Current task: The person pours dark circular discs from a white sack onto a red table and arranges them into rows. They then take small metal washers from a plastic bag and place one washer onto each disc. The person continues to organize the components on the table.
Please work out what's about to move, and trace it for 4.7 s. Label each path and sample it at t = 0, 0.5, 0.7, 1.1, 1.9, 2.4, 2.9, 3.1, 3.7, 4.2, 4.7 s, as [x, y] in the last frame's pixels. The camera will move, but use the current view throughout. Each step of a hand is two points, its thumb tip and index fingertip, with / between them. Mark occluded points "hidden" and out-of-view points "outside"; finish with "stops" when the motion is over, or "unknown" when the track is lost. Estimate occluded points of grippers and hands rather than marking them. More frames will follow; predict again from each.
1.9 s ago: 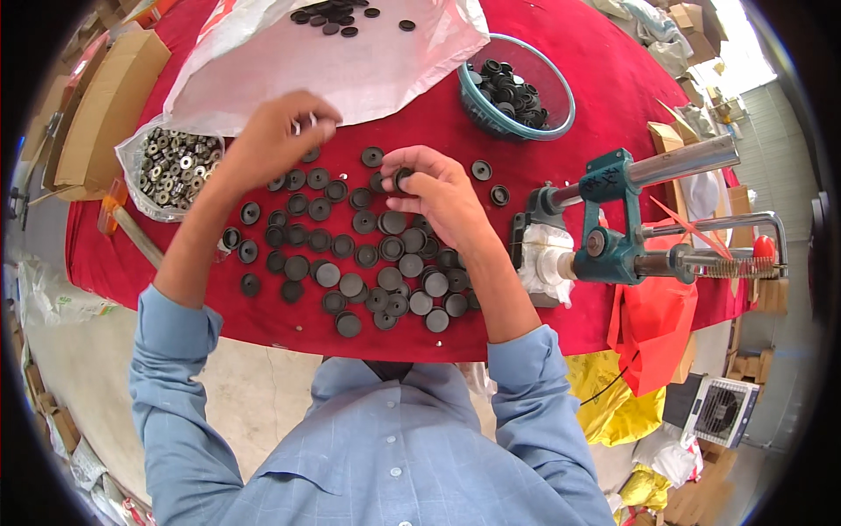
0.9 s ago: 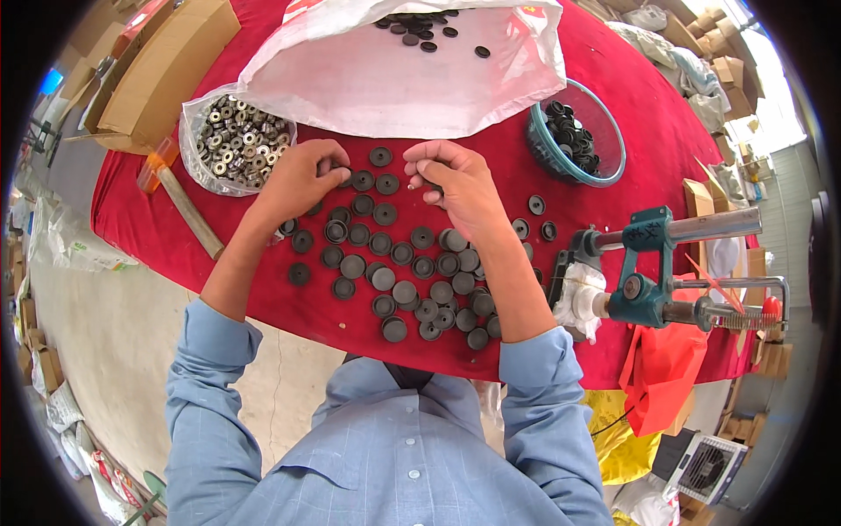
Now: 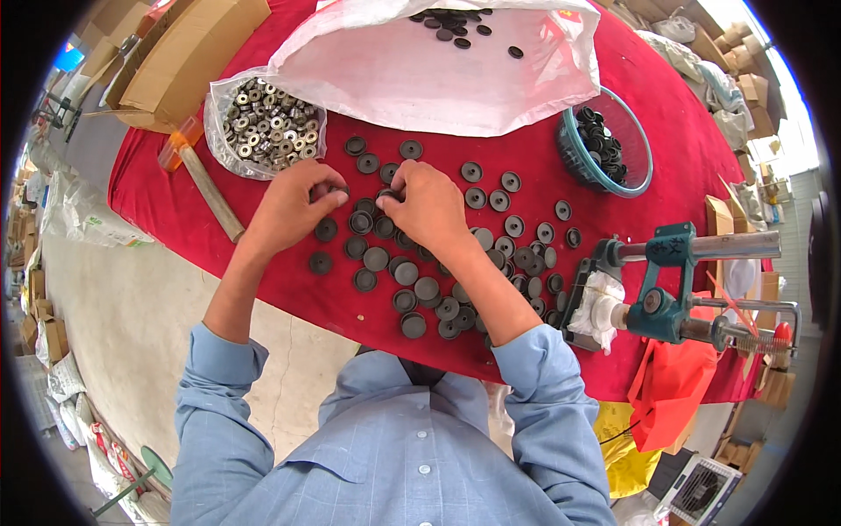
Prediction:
handful of dark discs: [392, 199] [421, 218] [423, 231] [409, 236] [397, 224] [471, 227] [427, 250] [435, 251] [470, 234] [654, 144] hidden
handful of dark discs: hidden [361, 221] [356, 221] [327, 192] [333, 193] [278, 236] [349, 247] [305, 220] [298, 214] [367, 158] [629, 110]
left hand: [340, 199]/[338, 187] [371, 205]/[365, 188] [363, 233]/[355, 210] [340, 174]/[343, 175] [355, 199]/[353, 185] [272, 199]/[282, 205] [354, 254]/[354, 233] [316, 223]/[317, 212] [300, 219]/[303, 198] [366, 166]/[382, 147] [632, 110]/[638, 104]
right hand: [383, 201]/[400, 186] [415, 203]/[411, 201] [409, 239]/[419, 222] [402, 242]/[413, 221] [390, 230]/[399, 205] [461, 194]/[453, 193] [428, 257]/[427, 238] [430, 258]/[434, 244] [452, 233]/[459, 222] [639, 133]/[653, 131] [591, 214]/[595, 197]

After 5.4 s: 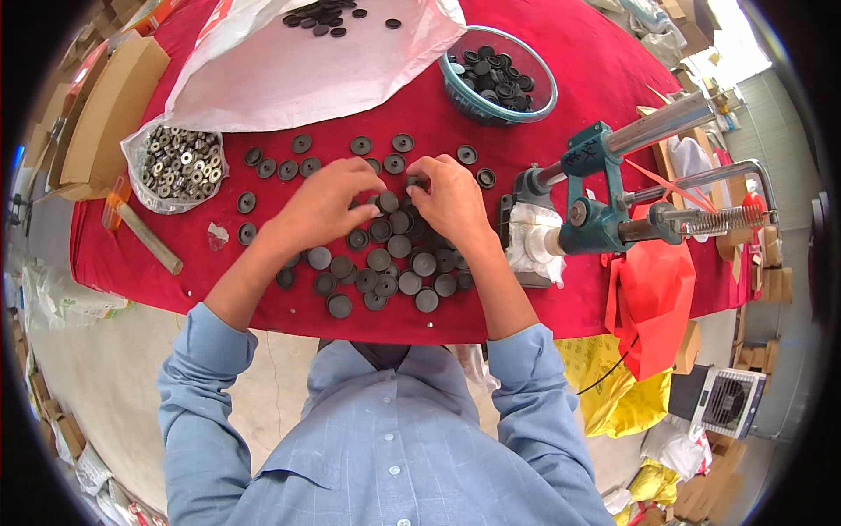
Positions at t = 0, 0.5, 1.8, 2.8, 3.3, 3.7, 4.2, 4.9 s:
handful of dark discs: [417, 183] [396, 198] [403, 221] [409, 211] [411, 210] [400, 219] [395, 189] [381, 242]
handful of dark discs: hidden [354, 207] [290, 253] [354, 245] [347, 237] [324, 207] [364, 197] [271, 271]
left hand: [373, 213]/[381, 191] [355, 212]/[361, 190] [295, 241]/[294, 225] [360, 256]/[360, 230] [353, 247]/[350, 222] [332, 217]/[324, 195] [368, 200]/[365, 180] [288, 273]/[273, 254]
right hand: [414, 190]/[415, 172] [389, 206]/[392, 183] [402, 227]/[393, 205] [407, 211]/[410, 204] [408, 215]/[406, 200] [398, 226]/[398, 210] [388, 194]/[398, 172] [382, 248]/[375, 224]

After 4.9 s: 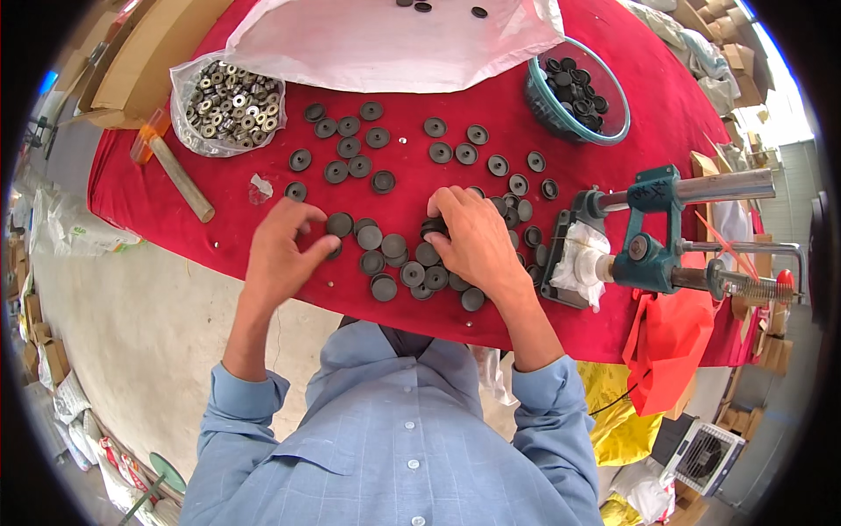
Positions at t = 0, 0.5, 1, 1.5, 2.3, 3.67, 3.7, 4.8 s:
handful of dark discs: [435, 229] [428, 213] [391, 229] [444, 209] [449, 198] [389, 217] [387, 223] [629, 88]
handful of dark discs: [313, 237] [314, 226] [296, 247] [319, 237] [321, 238] [328, 241] [327, 241] [310, 116]
left hand: [330, 241]/[319, 219] [333, 220]/[330, 202] [325, 249]/[311, 224] [338, 249]/[321, 223] [336, 249]/[324, 223] [337, 244]/[332, 218] [336, 242]/[332, 217] [312, 122]/[318, 99]
right hand: [435, 236]/[434, 210] [394, 217]/[391, 204] [380, 241]/[386, 209] [420, 207]/[425, 189] [430, 194]/[433, 182] [386, 199]/[370, 196] [386, 202]/[367, 203] [618, 65]/[624, 67]

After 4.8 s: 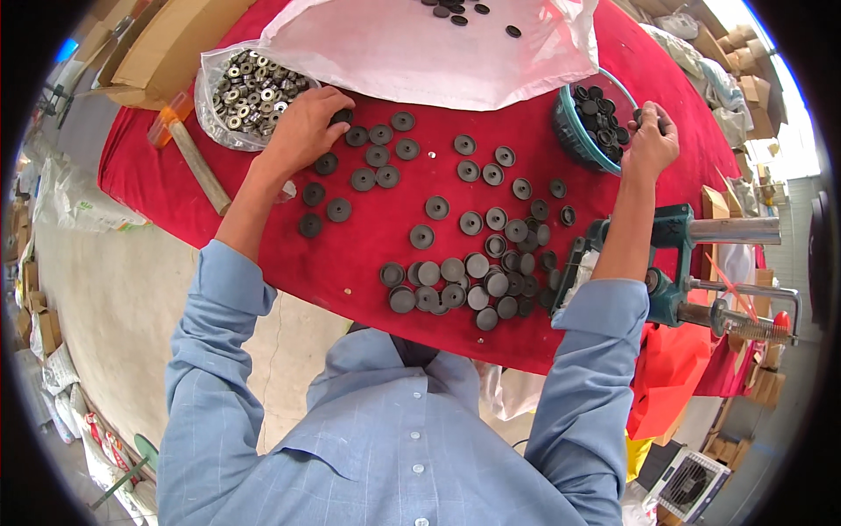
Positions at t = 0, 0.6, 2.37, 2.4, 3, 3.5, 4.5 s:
dark disc with center hole: [557, 188] [557, 188] [557, 188] [557, 188] [557, 188] [532, 172] hidden
left hand: [341, 125]/[349, 102] [466, 137]/[453, 121] [395, 215]/[400, 151] [399, 217]/[406, 153] [446, 238]/[472, 218] [437, 237]/[466, 225] [469, 232]/[492, 215]
right hand: [644, 99]/[649, 101] [474, 140]/[470, 124] [552, 212]/[555, 194] [545, 223]/[546, 206] [540, 230]/[550, 214] [514, 201]/[531, 172] [507, 240]/[515, 214]

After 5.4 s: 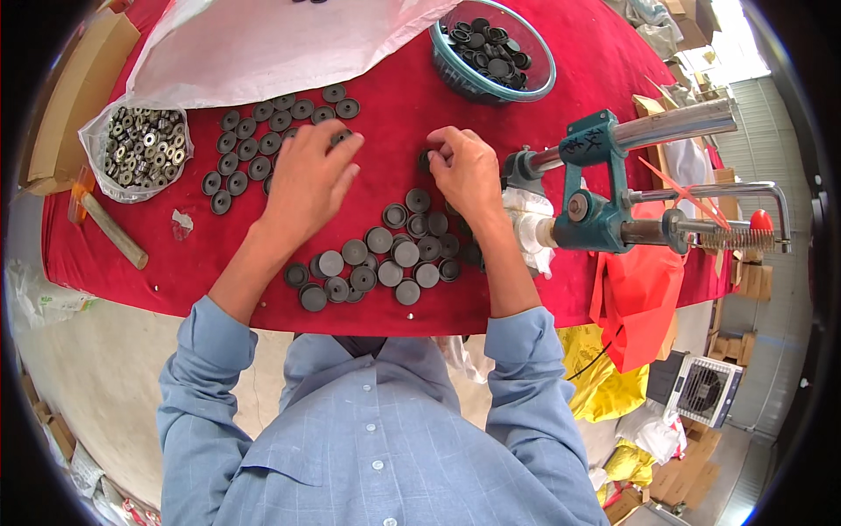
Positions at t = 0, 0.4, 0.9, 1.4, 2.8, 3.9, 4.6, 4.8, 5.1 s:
handful of dark discs: [430, 160] [475, 173] [457, 201] [456, 174] [476, 178] [473, 273] [467, 279] [459, 235] [497, 82]
handful of dark discs: hidden [391, 213] [355, 172] [297, 207] [390, 175] [376, 182] [400, 219] [406, 173] [510, 46]
left hand: [352, 170]/[359, 141] [392, 224]/[394, 203] [360, 174]/[357, 163] [306, 186]/[316, 182] [387, 185]/[385, 171] [401, 162]/[403, 165] [399, 226]/[406, 206] [410, 181]/[425, 167] [512, 47]/[522, 45]
right hand: [434, 154]/[434, 142] [472, 165]/[458, 150] [453, 209]/[460, 187] [434, 167]/[442, 156] [451, 165]/[456, 148] [458, 276]/[460, 248] [454, 280]/[464, 250] [468, 231]/[450, 209] [521, 54]/[495, 39]

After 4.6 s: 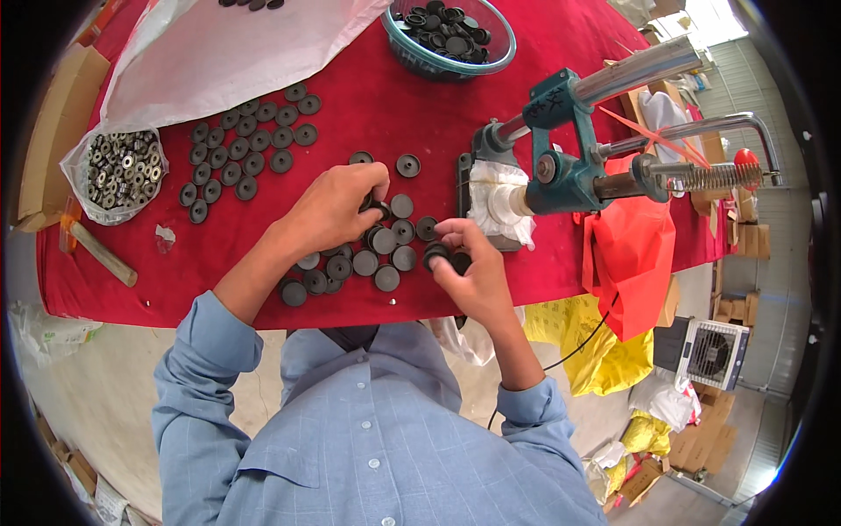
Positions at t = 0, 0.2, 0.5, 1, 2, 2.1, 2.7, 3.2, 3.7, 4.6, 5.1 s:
handful of dark discs: [447, 259] [431, 215] [450, 58] hidden hidden hidden hidden hidden hidden hidden hidden
handful of dark discs: [373, 206] [369, 159] [460, 21] hidden hidden hidden hidden hidden hidden hidden hidden
left hand: [373, 214]/[377, 193] [373, 166]/[388, 150] [461, 22]/[472, 19] [344, 147]/[353, 133] [259, 270]/[254, 244] [271, 287]/[252, 246] [305, 269]/[288, 213] [245, 270]/[231, 236] [253, 282]/[246, 261] [263, 240]/[256, 208] [202, 240]/[197, 218]
right hand: [434, 261]/[440, 230] [440, 210]/[420, 190] [470, 27]/[443, 16] [417, 177]/[425, 169] [462, 102]/[483, 72] [444, 166]/[470, 123] [317, 261]/[309, 205] [352, 235]/[346, 200] [352, 221]/[342, 207] [334, 201]/[332, 175] [325, 210]/[327, 190]

